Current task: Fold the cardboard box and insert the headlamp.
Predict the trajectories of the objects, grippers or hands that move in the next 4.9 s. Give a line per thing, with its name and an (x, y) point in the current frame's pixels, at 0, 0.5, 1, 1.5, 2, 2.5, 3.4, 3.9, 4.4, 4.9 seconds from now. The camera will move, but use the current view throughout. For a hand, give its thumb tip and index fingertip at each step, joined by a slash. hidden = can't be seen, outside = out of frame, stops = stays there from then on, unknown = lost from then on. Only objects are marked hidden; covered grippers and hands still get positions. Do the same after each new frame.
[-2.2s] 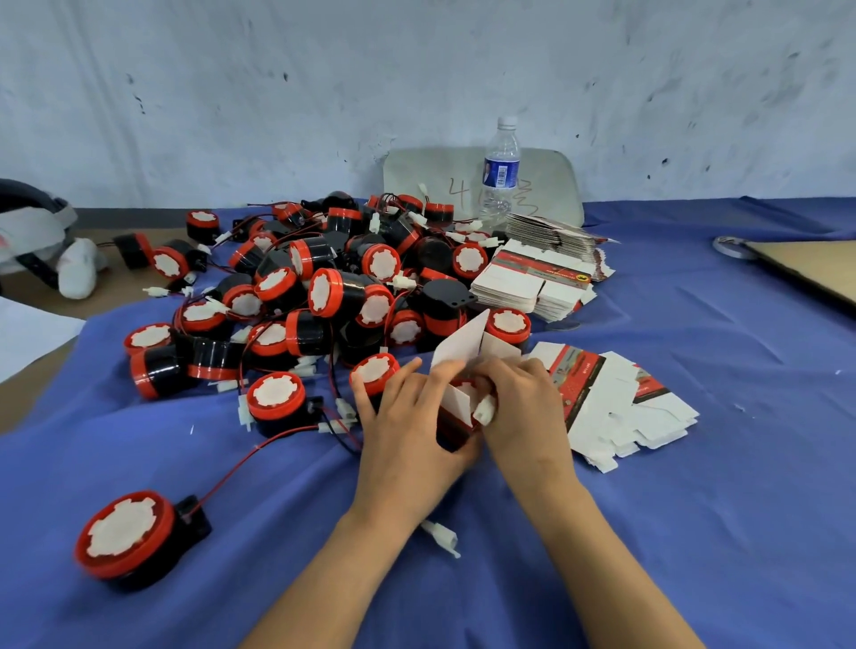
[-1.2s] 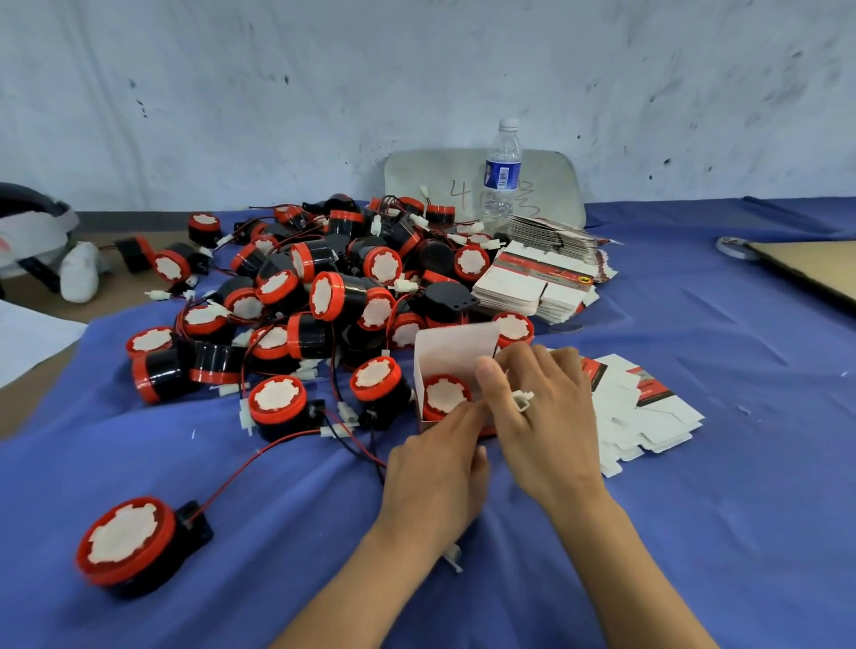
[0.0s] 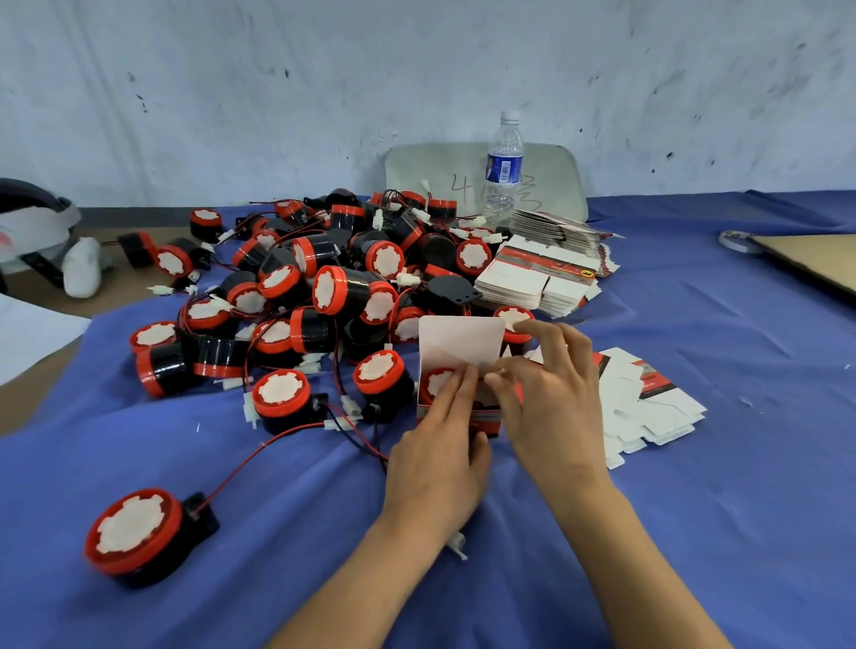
red and white cardboard box: (461, 381) (461, 375) (459, 377) (451, 376) (446, 370) (476, 384) (474, 402) (478, 405) (489, 410) (486, 407)
left hand: (482, 426)/(474, 357) (472, 420)/(475, 369) (465, 403)/(475, 372) (433, 387)/(406, 335) (440, 398)/(440, 376) (459, 416)/(481, 388) (487, 422)/(460, 402) (459, 408)/(465, 380) (459, 404)/(463, 386) (464, 411)/(468, 381)
right hand: (498, 378)/(501, 381) (471, 382)/(476, 402) (479, 408)/(473, 410) (481, 397)/(475, 392) (478, 397)/(458, 370) (537, 333)/(545, 319) (481, 399)/(468, 375) (478, 408)/(466, 382) (495, 408)/(471, 390) (500, 410)/(478, 381)

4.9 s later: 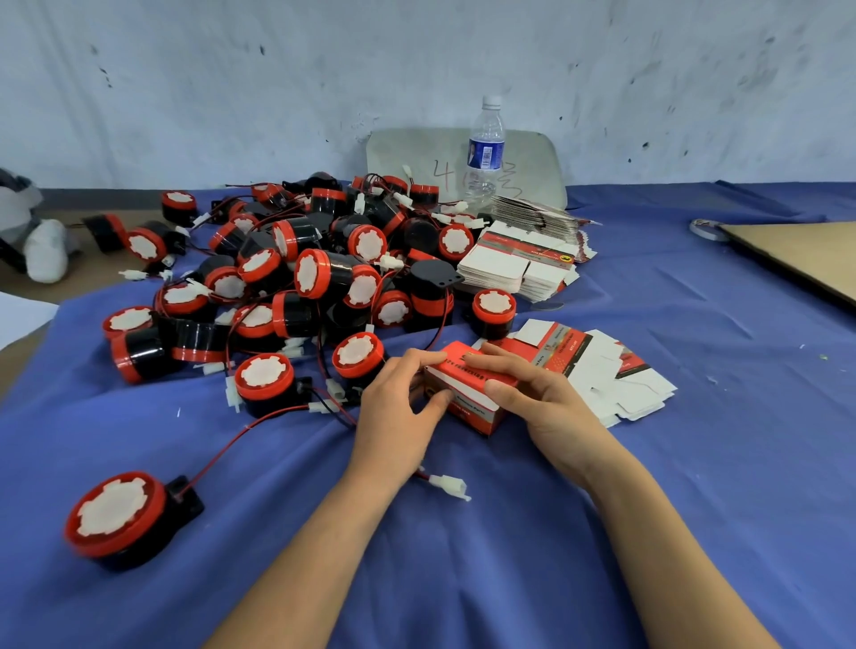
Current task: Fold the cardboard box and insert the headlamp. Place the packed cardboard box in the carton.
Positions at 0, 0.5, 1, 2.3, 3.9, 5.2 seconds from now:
red and white cardboard box: (556, 353) (556, 353) (556, 353) (556, 353) (556, 353) (578, 300)
left hand: (448, 391)/(452, 361) (456, 395)/(460, 369) (447, 387)/(450, 365) (441, 387)/(440, 380) (435, 394)/(451, 361) (439, 371)/(430, 328)
right hand: (483, 388)/(461, 362) (478, 382)/(466, 359) (484, 387)/(473, 361) (486, 409)/(485, 393) outside (613, 310)/(604, 305)

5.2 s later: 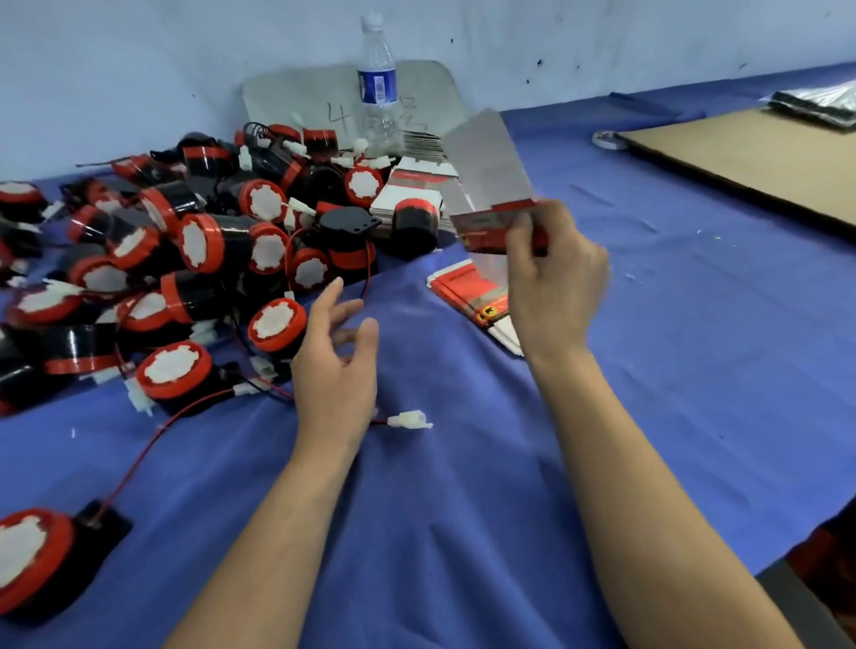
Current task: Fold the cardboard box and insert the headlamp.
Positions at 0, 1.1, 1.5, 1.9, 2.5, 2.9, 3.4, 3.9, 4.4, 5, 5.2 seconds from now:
red and white cardboard box: (492, 214) (361, 294) (379, 295) (376, 293) (370, 308) (355, 297) (400, 280) (419, 288) (401, 300) (372, 315) (369, 317)
left hand: (368, 318)/(348, 276) (436, 328)/(310, 250) (419, 316)/(294, 247) (402, 306)/(290, 248) (300, 287)/(330, 254) (267, 285)/(380, 300) (390, 303)/(351, 258) (410, 327)/(376, 264) (368, 317)/(366, 274) (327, 316)/(322, 259) (321, 317)/(324, 274)
right hand: (527, 217)/(519, 215) (379, 287)/(335, 254) (403, 267)/(373, 274) (410, 251)/(376, 271) (447, 307)/(393, 223) (384, 278)/(374, 229) (435, 223)/(406, 246) (457, 228)/(439, 209) (442, 272)/(419, 210) (403, 284)/(384, 213) (398, 289)/(369, 225)

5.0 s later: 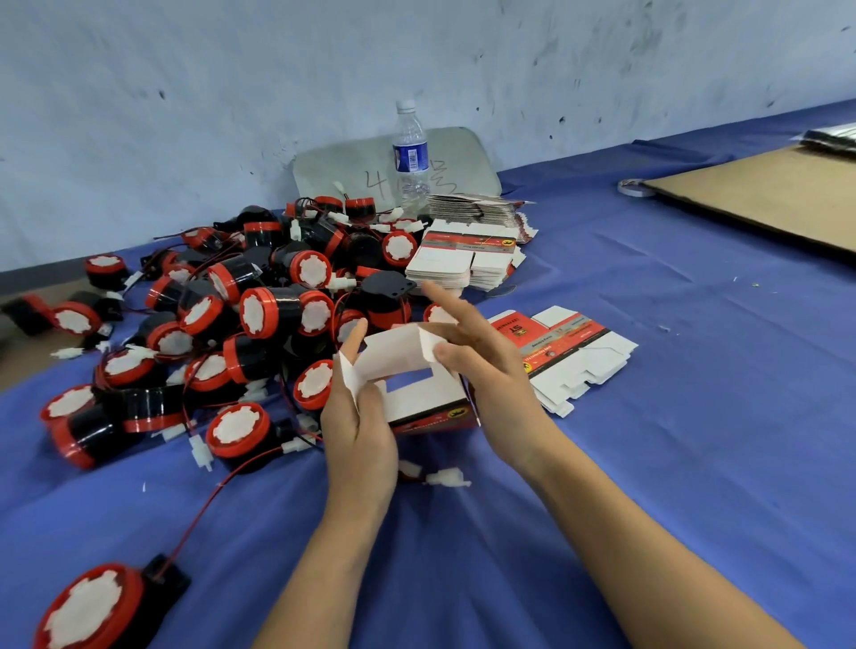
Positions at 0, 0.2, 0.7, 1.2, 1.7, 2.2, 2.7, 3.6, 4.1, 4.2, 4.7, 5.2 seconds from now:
red and white cardboard box: (412, 381) (408, 383) (402, 388) (427, 382) (426, 388) (430, 383) (416, 367) (425, 364) (440, 370) (438, 370) (441, 373) (434, 374)
left hand: (370, 381)/(366, 328) (364, 381)/(368, 341) (361, 359)/(381, 351) (397, 365)/(382, 308) (397, 364)/(420, 349) (410, 394)/(390, 339) (431, 377)/(374, 317) (437, 383)/(366, 312) (435, 390)/(383, 313) (433, 391)/(383, 315) (433, 395)/(382, 316) (421, 365)/(410, 325)
right hand: (440, 353)/(421, 288) (435, 358)/(408, 300) (426, 368)/(402, 297) (442, 357)/(418, 332) (419, 365)/(399, 337) (419, 371)/(426, 297) (414, 361)/(405, 319) (429, 345)/(418, 292) (438, 352)/(417, 301) (428, 359)/(416, 304) (439, 327)/(422, 306) (440, 356)/(429, 290)

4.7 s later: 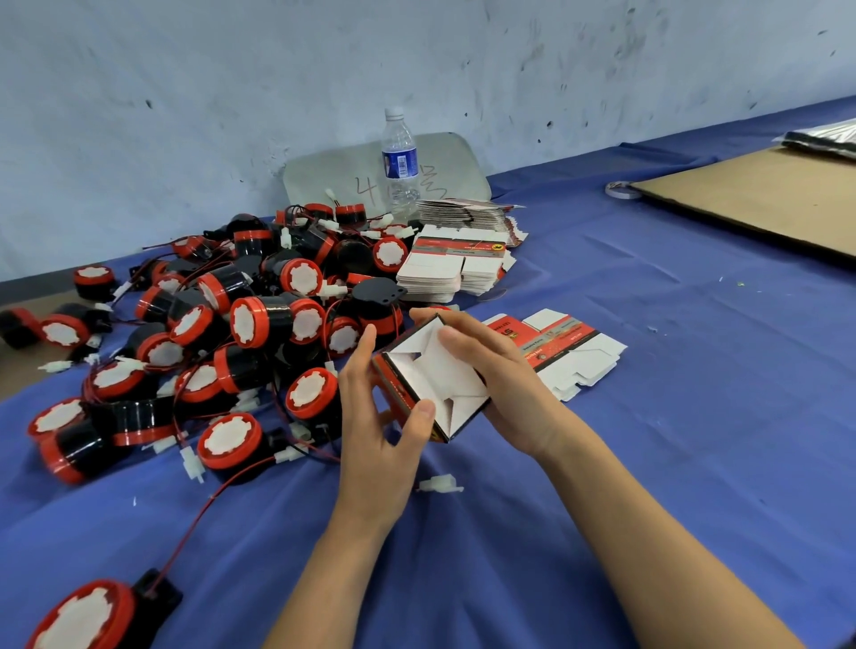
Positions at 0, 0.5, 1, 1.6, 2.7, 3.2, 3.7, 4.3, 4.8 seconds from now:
red and white cardboard box: (432, 379) (425, 381) (422, 373) (446, 340) (446, 340) (435, 383) (411, 370) (431, 360) (428, 369)
red and black round headlamp: (314, 400) (314, 400) (325, 396) (337, 390) (387, 369) (382, 376) (430, 351) (426, 367) (423, 379)
left hand: (424, 402)/(373, 323) (412, 372)/(401, 332) (358, 399)/(312, 349) (380, 381)/(291, 339) (417, 381)/(351, 351) (372, 370)/(346, 328) (447, 410)/(362, 330) (444, 411)/(440, 353) (417, 405)/(427, 375)
right hand: (429, 333)/(412, 313) (430, 362)/(419, 296) (401, 383)/(387, 318) (387, 378)/(378, 354) (464, 323)/(456, 314) (386, 393)/(380, 322) (427, 378)/(427, 314) (436, 381)/(407, 380) (450, 362)/(441, 372)

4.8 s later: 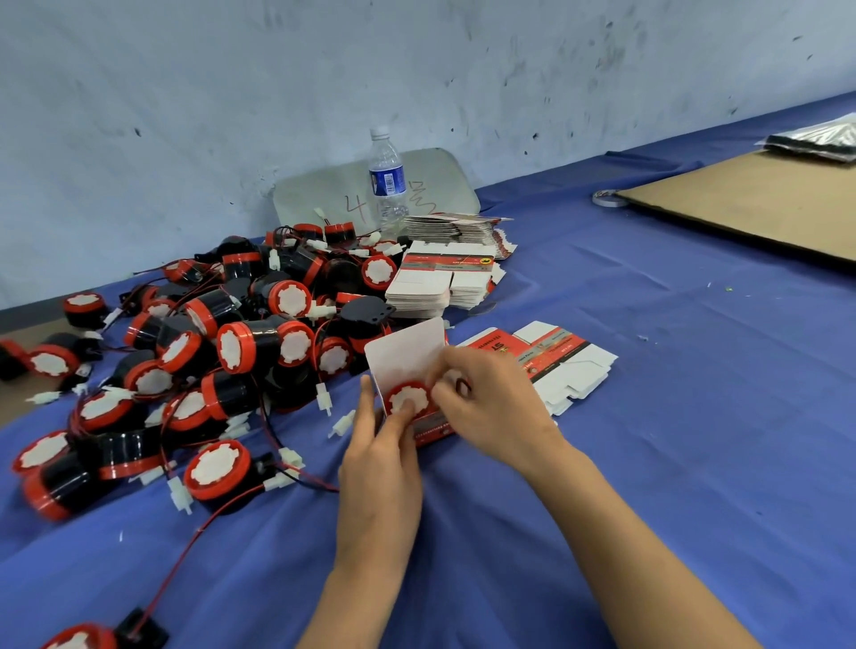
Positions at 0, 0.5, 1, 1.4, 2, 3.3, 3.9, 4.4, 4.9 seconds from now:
left hand: (406, 425)/(416, 395) (407, 420)/(416, 390) (406, 421)/(413, 389) (407, 424)/(413, 392) (409, 425)/(413, 391) (401, 431)/(413, 385) (401, 430)/(408, 362) (397, 429)/(411, 387) (389, 430)/(412, 392)
right hand: (438, 382)/(429, 392) (448, 339)/(445, 333) (453, 346)/(449, 326) (433, 372)/(431, 366) (448, 380)/(455, 379) (414, 375)/(431, 388) (423, 376)/(420, 348) (452, 353)/(447, 331) (435, 373)/(425, 351)

